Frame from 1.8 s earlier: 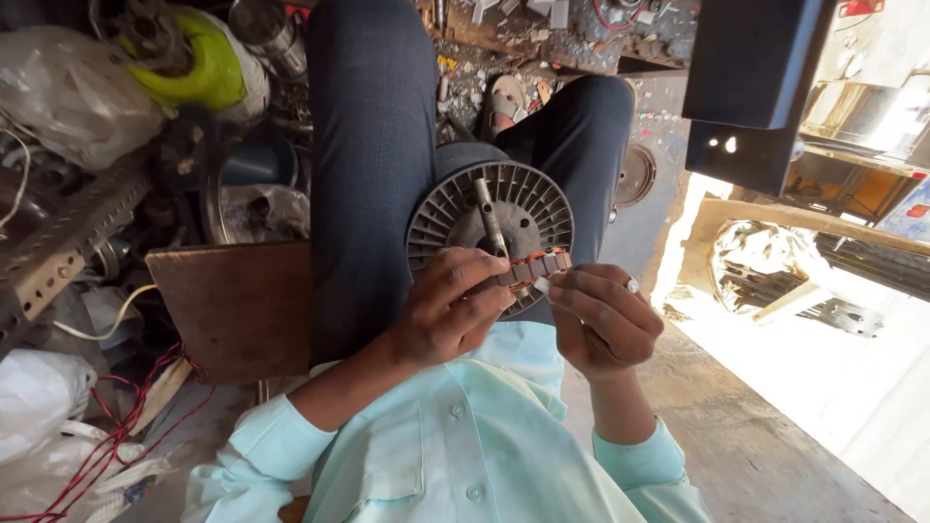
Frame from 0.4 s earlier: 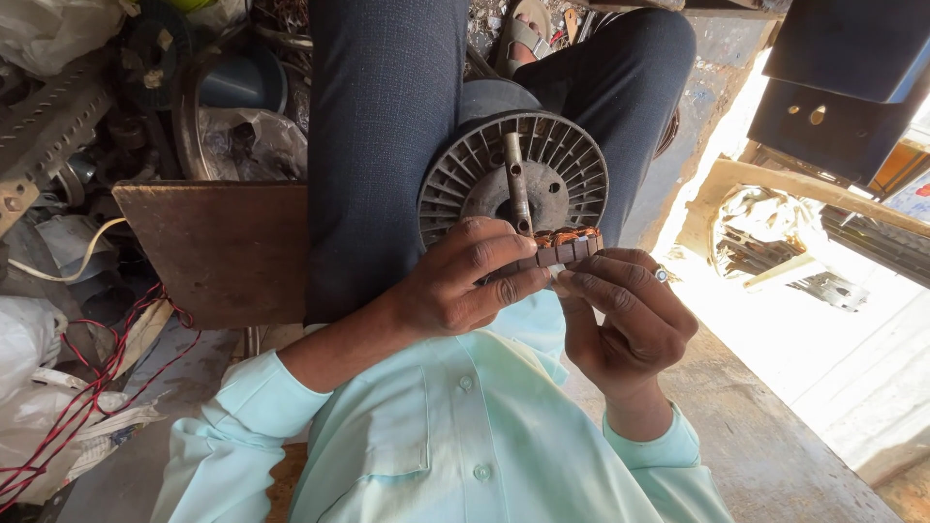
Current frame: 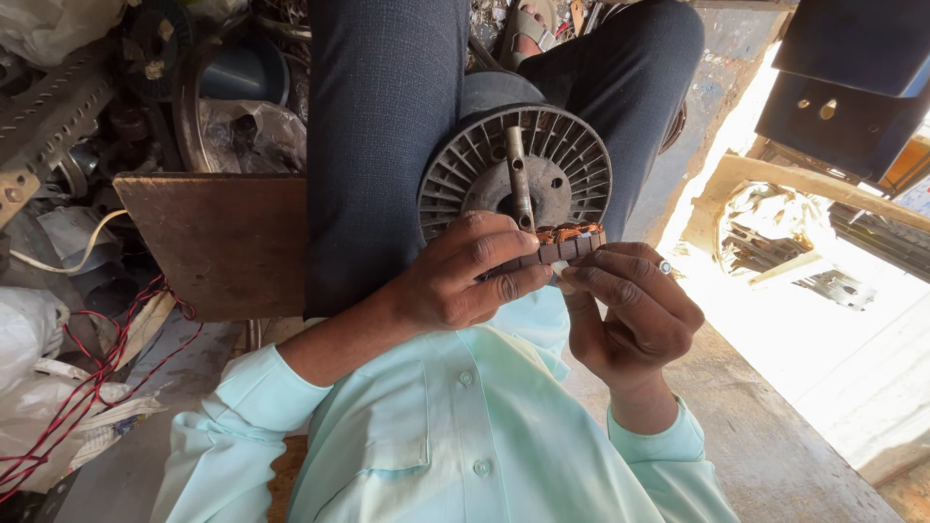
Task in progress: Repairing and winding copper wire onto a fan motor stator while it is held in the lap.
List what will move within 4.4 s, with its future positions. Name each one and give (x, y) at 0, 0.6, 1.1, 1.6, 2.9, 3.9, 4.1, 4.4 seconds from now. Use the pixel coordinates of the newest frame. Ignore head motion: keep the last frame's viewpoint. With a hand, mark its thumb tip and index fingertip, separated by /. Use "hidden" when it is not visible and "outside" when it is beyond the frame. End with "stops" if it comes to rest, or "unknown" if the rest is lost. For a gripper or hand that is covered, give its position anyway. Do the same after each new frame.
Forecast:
copper-wound fan stator with shaft: (539, 250) (540, 251) (655, 297) (545, 261) (523, 213) (688, 279) (683, 283) (733, 286)
left hand: (529, 274)/(552, 274) (531, 274)/(552, 269) (517, 256)/(519, 179) (547, 276)/(544, 188) (538, 237)/(544, 188) (555, 209)/(549, 169) (544, 208)/(531, 157) (432, 192)/(420, 165)
right hand: (565, 266)/(572, 269) (566, 269)/(567, 263) (568, 298)/(574, 285) (572, 280)/(592, 241) (575, 264)/(591, 245) outside outside outside

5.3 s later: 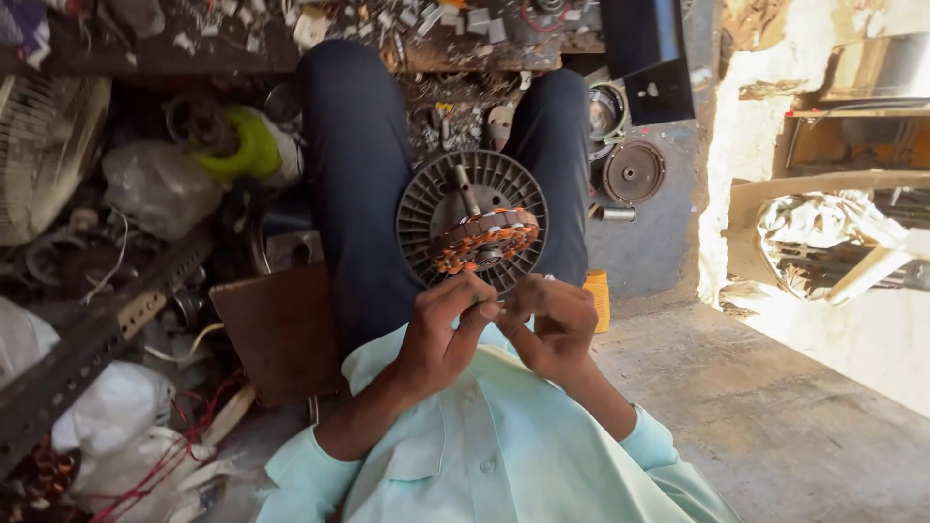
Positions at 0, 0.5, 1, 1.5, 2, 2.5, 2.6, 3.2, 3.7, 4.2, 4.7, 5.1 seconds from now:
copper-wound fan stator with shaft: (484, 241) (462, 270) (432, 276) (440, 268) (436, 252) (467, 226) (466, 225) (478, 220) (476, 221) (470, 217) (459, 164) (460, 159)
small white insulation piece: (478, 212) (493, 281) (493, 287) (500, 280) (508, 274) (492, 240) (489, 240) (489, 240) (487, 239) (480, 255) (480, 252) hidden
left hand: (495, 299)/(487, 304) (485, 295)/(462, 277) (476, 299)/(477, 289) (500, 343)/(483, 304) (451, 257)/(432, 223) (478, 255)/(471, 219) (478, 251)/(470, 220) (477, 250)/(475, 243) (474, 252)/(483, 246) (479, 266)/(456, 200) (481, 257)/(451, 193) (485, 266)/(463, 213)
right hand: (491, 315)/(512, 319) (501, 285)/(497, 281) (498, 286)/(493, 288) (530, 242)/(533, 239) (516, 282)/(517, 278) (505, 244)/(505, 242) (507, 244)/(503, 242) (495, 247)/(497, 243) (489, 248)/(494, 241) (485, 264)/(500, 252) (483, 264)/(502, 269) (488, 266)/(506, 270)

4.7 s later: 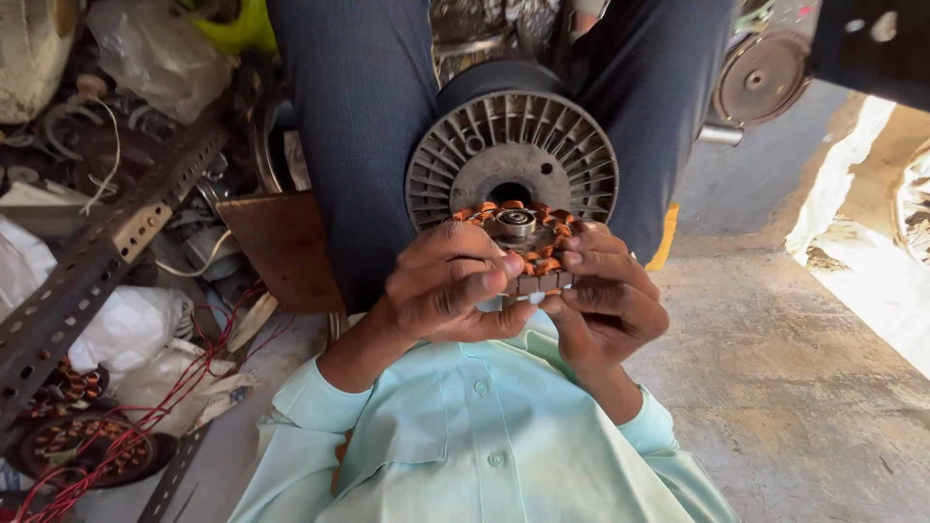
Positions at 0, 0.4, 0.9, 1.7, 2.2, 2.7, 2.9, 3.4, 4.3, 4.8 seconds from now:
copper-wound fan stator with shaft: (513, 250) (518, 241) (515, 237) (522, 248) (524, 263) (518, 258) (516, 253) (506, 223) (524, 221) (520, 218)
small white insulation piece: hidden hidden hidden hidden hidden hidden hidden hidden (554, 249) (570, 259)
left hand: (537, 298)/(498, 259) (541, 304)/(516, 274) (535, 302)/(550, 296) (539, 298)/(543, 255) (521, 284)/(521, 272) (525, 294)/(517, 276) (527, 292)/(529, 279) (524, 261)/(550, 250) (521, 245)/(518, 241) (516, 246)/(521, 243)
right hand: (539, 305)/(565, 301) (546, 304)/(569, 304) (541, 297)/(572, 297) (567, 292)/(580, 299) outside outside outside outside (568, 252)/(568, 256) (577, 261)/(582, 272)

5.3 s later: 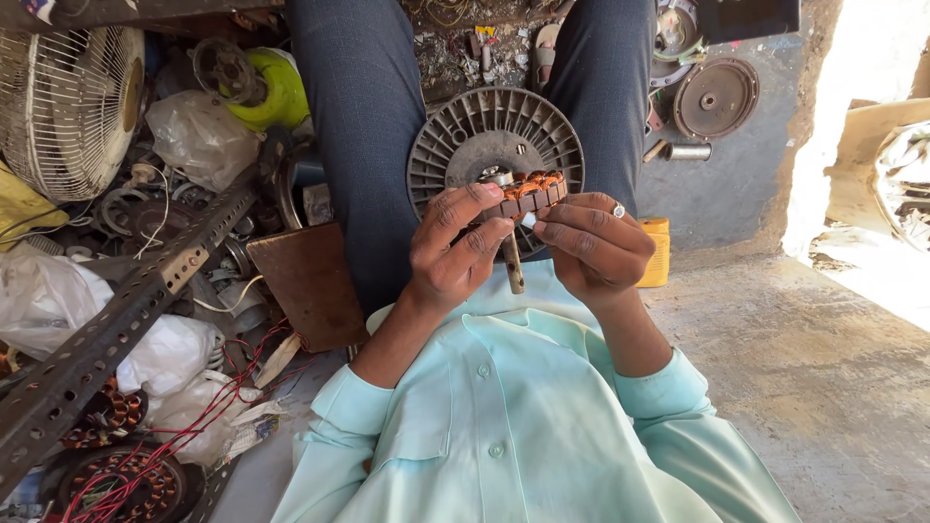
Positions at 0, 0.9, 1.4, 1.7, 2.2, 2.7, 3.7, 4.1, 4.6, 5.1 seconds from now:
copper-wound fan stator with shaft: (507, 202) (506, 200) (495, 209) (491, 214) (491, 197) (498, 183) (504, 207) (507, 218) (499, 211) (492, 206)
small white insulation piece: (529, 221) (519, 220) (507, 225) (508, 232) (512, 230) hidden hidden hidden hidden hidden
left hand: (508, 229)/(511, 223) (505, 229)/(512, 222) (489, 229)/(482, 196) (487, 232)/(462, 180) (512, 235)/(443, 192) (519, 230)/(456, 187) (533, 232)/(535, 184) (527, 236)/(503, 197) (532, 244)/(529, 214) (517, 226)/(519, 205)
right hand: (546, 225)/(543, 225) (519, 222)/(528, 222) (512, 232)/(514, 224) (514, 229)/(520, 224) (517, 248)/(540, 242) (523, 236)/(546, 236) (556, 204)/(577, 202) outside outside (557, 85)/(567, 81)

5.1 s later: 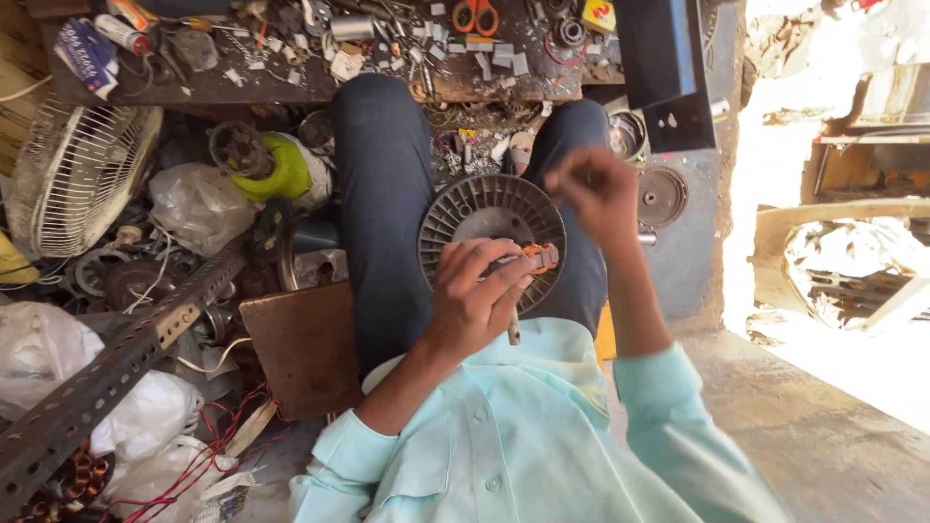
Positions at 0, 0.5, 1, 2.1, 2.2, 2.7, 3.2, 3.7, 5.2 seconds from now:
small white insulation piece: hidden (555, 280) (524, 297) (528, 271) (531, 268) (532, 264) (530, 259) (524, 274) hidden
left hand: (531, 280)/(533, 261) (528, 284)/(530, 270) (526, 288)/(519, 286) (513, 277)/(518, 270) (512, 275)/(521, 270) (512, 272)/(520, 269) (516, 271)/(521, 265) (513, 271)/(498, 211) (527, 297)/(506, 284)
right hand: (553, 168)/(562, 165) (557, 280)/(568, 272) (519, 300)/(550, 305) (536, 275)/(540, 277) (534, 274)/(541, 274) (538, 275)/(540, 267) (537, 267)/(538, 263) (522, 273)/(538, 269) (529, 294)/(565, 294)

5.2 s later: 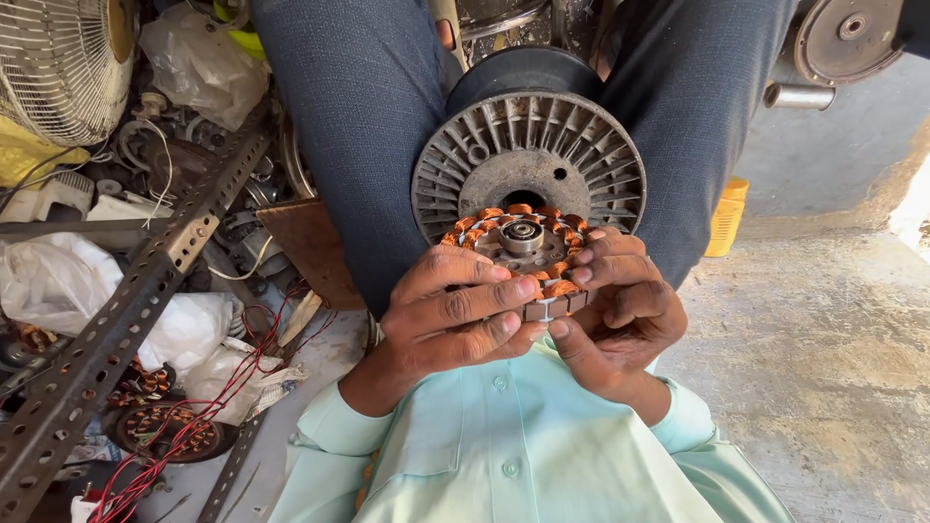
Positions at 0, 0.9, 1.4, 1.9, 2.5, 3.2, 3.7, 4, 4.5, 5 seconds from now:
copper-wound fan stator with shaft: (520, 263) (536, 310) (488, 323) (460, 297) (451, 301) (499, 323) stops
small white insulation piece: hidden hidden hidden hidden hidden (564, 353) (529, 361) (517, 367) (507, 374) (511, 373)
left hand: (548, 330)/(512, 324) (536, 330)/(498, 338) (485, 340)/(471, 331) (467, 314)/(477, 303) (477, 339)/(487, 308) (500, 346)/(494, 330) (499, 337)/(504, 345) (500, 334)/(510, 341) stops
right hand: (552, 325)/(609, 323) (565, 319)/(620, 332) outside outside (590, 211)/(601, 192) (573, 349)/(583, 367) (545, 358)/(542, 378) (546, 370)/(526, 382) (524, 375)/(514, 391) (530, 375)/(516, 389)

